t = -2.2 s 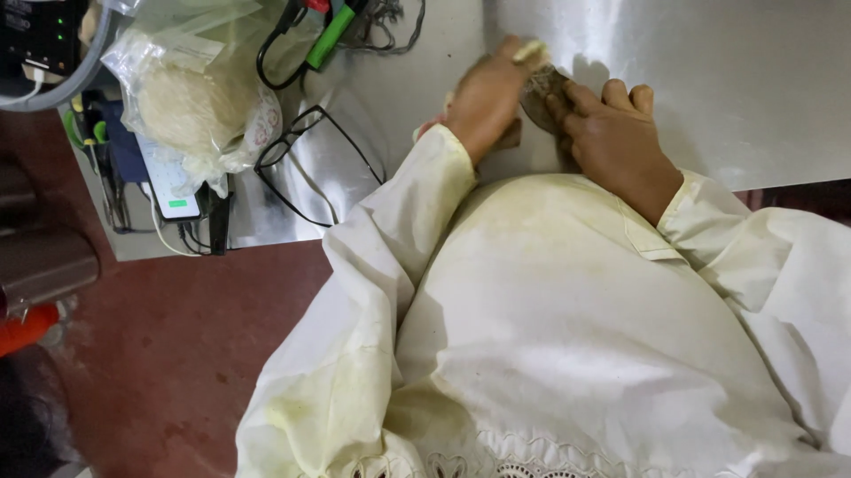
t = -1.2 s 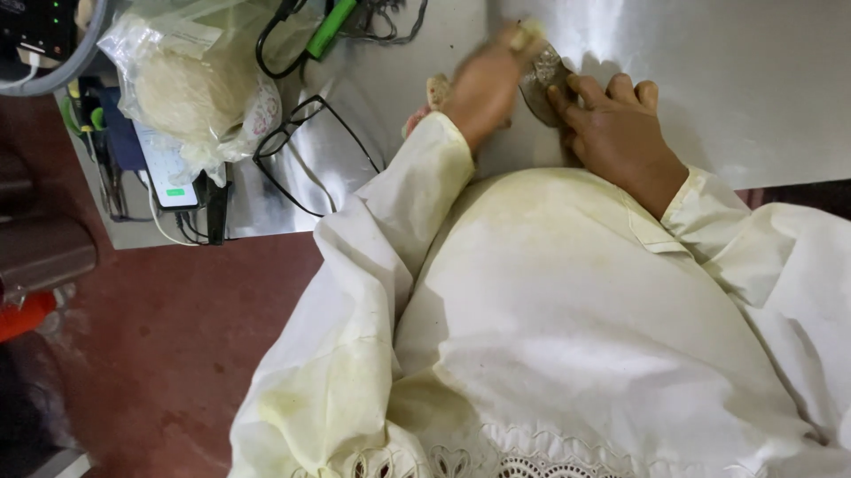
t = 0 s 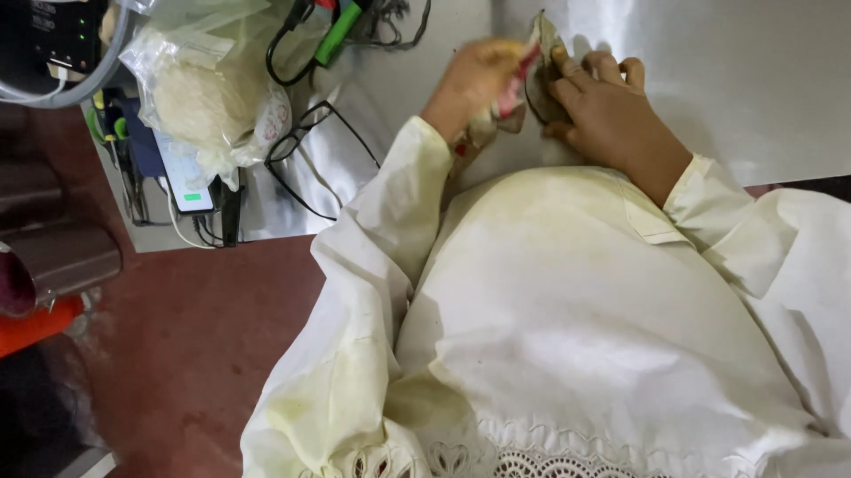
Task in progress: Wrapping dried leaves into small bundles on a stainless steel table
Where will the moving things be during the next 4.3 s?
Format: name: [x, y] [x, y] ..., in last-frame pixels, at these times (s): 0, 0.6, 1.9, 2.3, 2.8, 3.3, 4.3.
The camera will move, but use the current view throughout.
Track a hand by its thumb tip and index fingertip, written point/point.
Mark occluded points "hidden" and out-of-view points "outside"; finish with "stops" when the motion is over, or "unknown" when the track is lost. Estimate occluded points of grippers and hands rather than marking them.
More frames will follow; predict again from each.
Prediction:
red and cream wiping cloth: [507, 96] [452, 111] [449, 108] [445, 103] [491, 83] [458, 121] [535, 31]
broad olive-brown dried leaf: [543, 69] [545, 66] [545, 65] [546, 67] [545, 67] [556, 66] [563, 67]
left hand: [516, 69]/[533, 52] [526, 98]/[541, 63] [529, 82]/[542, 53] [536, 53]/[544, 42] [494, 44]/[512, 8] [446, 81]/[461, 73] [539, 42]/[541, 35]
right hand: [546, 137]/[555, 90] [556, 138]/[555, 97] [556, 141]/[553, 93] [555, 138]/[547, 89] [555, 138]/[546, 85] [582, 82]/[573, 67] [592, 96]/[572, 91]

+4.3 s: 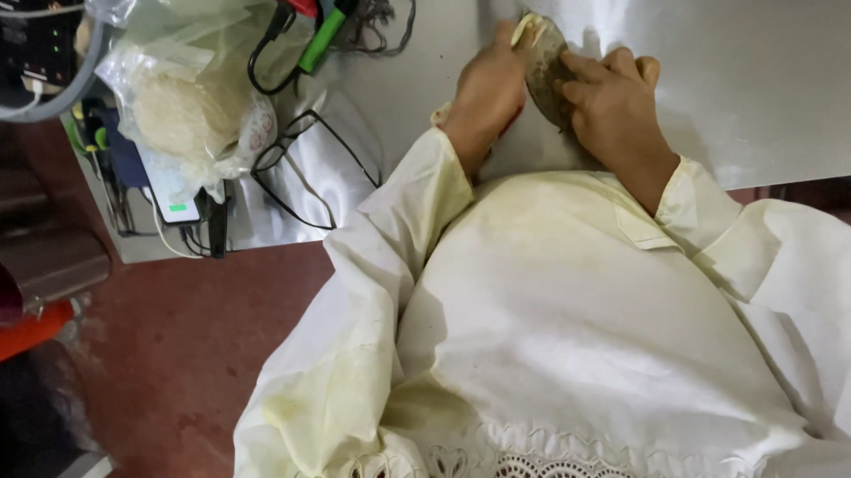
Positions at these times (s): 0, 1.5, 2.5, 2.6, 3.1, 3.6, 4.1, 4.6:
red and cream wiping cloth: [521, 37] [529, 28] [436, 101] [434, 101] [446, 97] [426, 99] [423, 96] [444, 92]
left hand: [525, 48]/[527, 41] [544, 29]/[538, 37] [511, 69]/[525, 34] [510, 65]/[521, 23] [536, 76]/[553, 34] [499, 53]/[524, 5] [496, 55]/[520, 7] [519, 59]/[528, 30]
right hand: [579, 102]/[559, 97] [559, 103]/[549, 85] [562, 103]/[542, 58] [559, 102]/[545, 64] [556, 106]/[551, 76] [555, 107]/[544, 58] [557, 100]/[547, 68] [570, 105]/[543, 55]

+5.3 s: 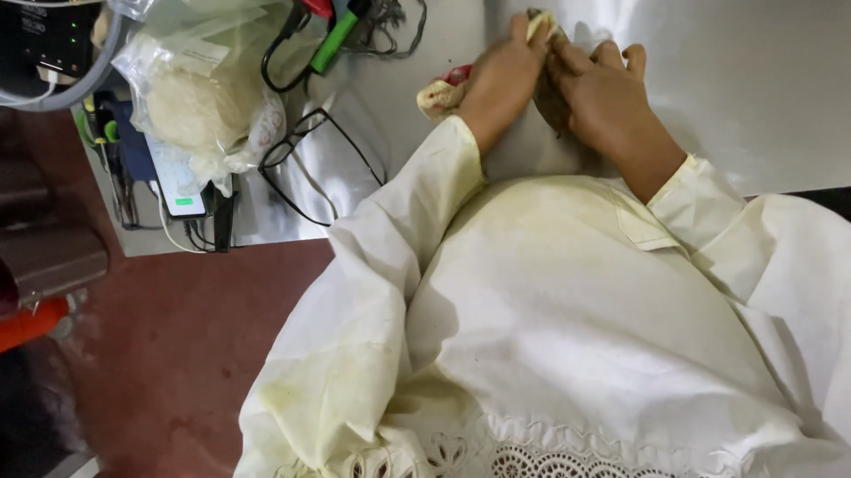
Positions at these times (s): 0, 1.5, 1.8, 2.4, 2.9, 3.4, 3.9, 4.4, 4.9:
red and cream wiping cloth: [447, 90] [473, 106] [513, 107] [469, 107] [430, 130] [481, 155] [422, 147] [485, 71] [543, 58]
broad olive-brown dried leaf: [551, 80] [556, 62] [573, 78] [554, 81] [554, 81] [554, 81] [554, 81] [554, 73] [555, 69]
left hand: [530, 55]/[544, 27] [566, 98]/[574, 72] [538, 49]/[553, 25] [437, 102]/[451, 93] [414, 135]/[447, 105] [408, 155]/[455, 170] [369, 135]/[399, 116] [480, 100]/[498, 83] [548, 83]/[555, 74]
right hand: [579, 114]/[549, 63] [562, 147]/[561, 111] [565, 141]/[561, 115] [509, 107]/[499, 98] [489, 178]/[468, 154] [516, 98]/[517, 103] [475, 178]/[473, 186] [561, 99]/[564, 83] [567, 107]/[555, 99]

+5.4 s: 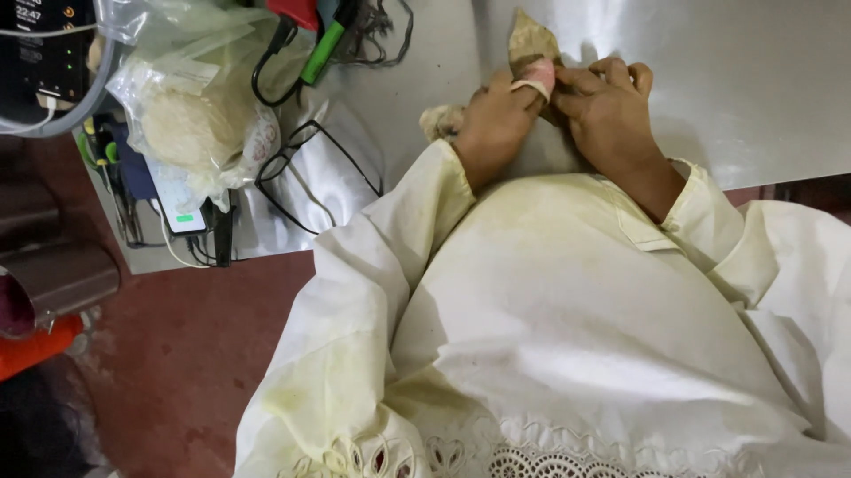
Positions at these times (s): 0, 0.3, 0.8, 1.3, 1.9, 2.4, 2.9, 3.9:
red and cream wiping cloth: [532, 80] [517, 35] [524, 47] [527, 83] [513, 65] [541, 119] [522, 84] [519, 91]
broad olive-brown dried leaf: [535, 53] [542, 71] [543, 65] [534, 49] [537, 64] [535, 63] [541, 63] [540, 79]
left hand: [545, 57]/[550, 84] [510, 71]/[521, 62] [510, 73]/[521, 69] [533, 85]/[528, 83] [513, 89]/[521, 74] [532, 125]/[546, 115] [533, 113]/[532, 90] [524, 107]/[523, 100]
right hand: [562, 101]/[548, 97] [566, 97]/[544, 91] [563, 96]/[544, 91] [561, 96]/[550, 95] [561, 101]/[549, 85] [560, 101]/[549, 84] [583, 39]/[573, 33] [520, 40]/[521, 17]

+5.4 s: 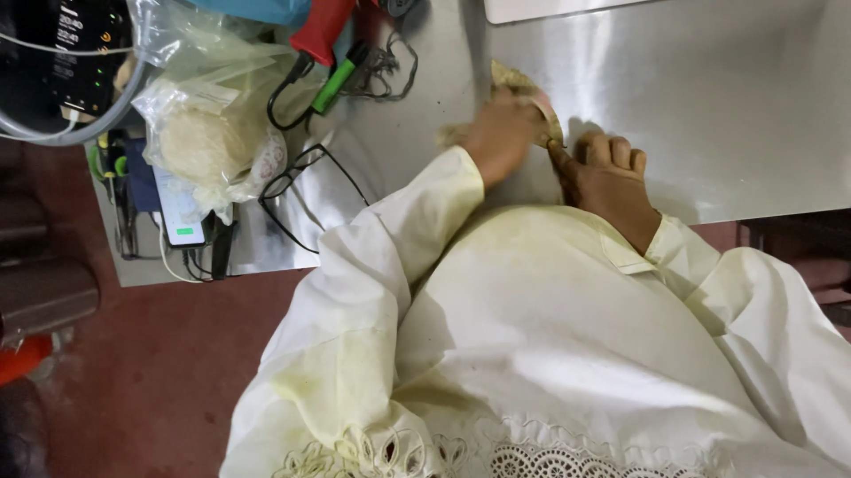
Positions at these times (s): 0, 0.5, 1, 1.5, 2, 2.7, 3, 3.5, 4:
red and cream wiping cloth: [532, 106] [539, 103] [494, 175] [480, 168] [481, 168] [480, 168] [480, 169] [481, 170] [486, 152]
broad olive-brown dried leaf: [529, 101] [524, 87] [527, 139] [563, 20] outside hidden hidden hidden hidden
left hand: [531, 125]/[537, 128] [549, 121]/[547, 128] [503, 155]/[506, 144] [471, 150]/[483, 136] [469, 146]/[482, 126] [468, 145]/[478, 124] [467, 147]/[480, 128] [470, 146]/[478, 127] [483, 133]/[489, 118]
right hand: [560, 182]/[551, 147] [559, 180]/[551, 150] [562, 160]/[567, 136] [640, 45]/[646, 58] outside outside outside outside [562, 81]/[559, 53]

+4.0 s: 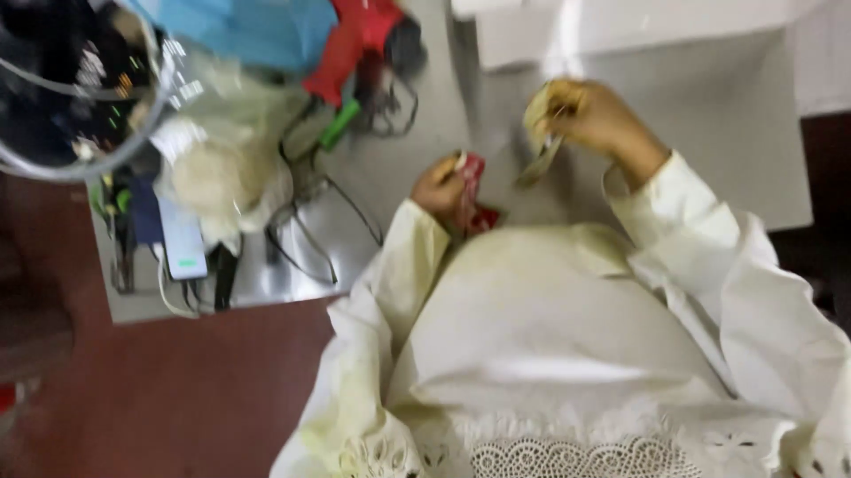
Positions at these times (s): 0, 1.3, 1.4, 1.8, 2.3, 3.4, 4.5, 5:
red and cream wiping cloth: [473, 193] [481, 199] [483, 198] [485, 200] [486, 216] [482, 165] [494, 193] [484, 190]
grey-green dried leaf: [540, 162] [498, 163] [499, 163] [508, 171] [510, 175] [504, 180] [496, 158] [485, 161]
narrow pale dried leaf: [543, 109] [567, 145] stops
left hand: [470, 175]/[474, 163] [488, 167]/[491, 162] [490, 170]/[494, 165] [493, 168]/[494, 159] [495, 166]/[493, 159] [481, 181]/[488, 161] [491, 209]/[512, 190] [485, 186]/[496, 184]
right hand: [537, 129]/[532, 106] [494, 183]/[505, 167] [495, 182]/[505, 168] [521, 168]/[518, 151] [509, 189]/[512, 162] [509, 203]/[501, 150] [513, 182]/[497, 145] [520, 201]/[509, 198]

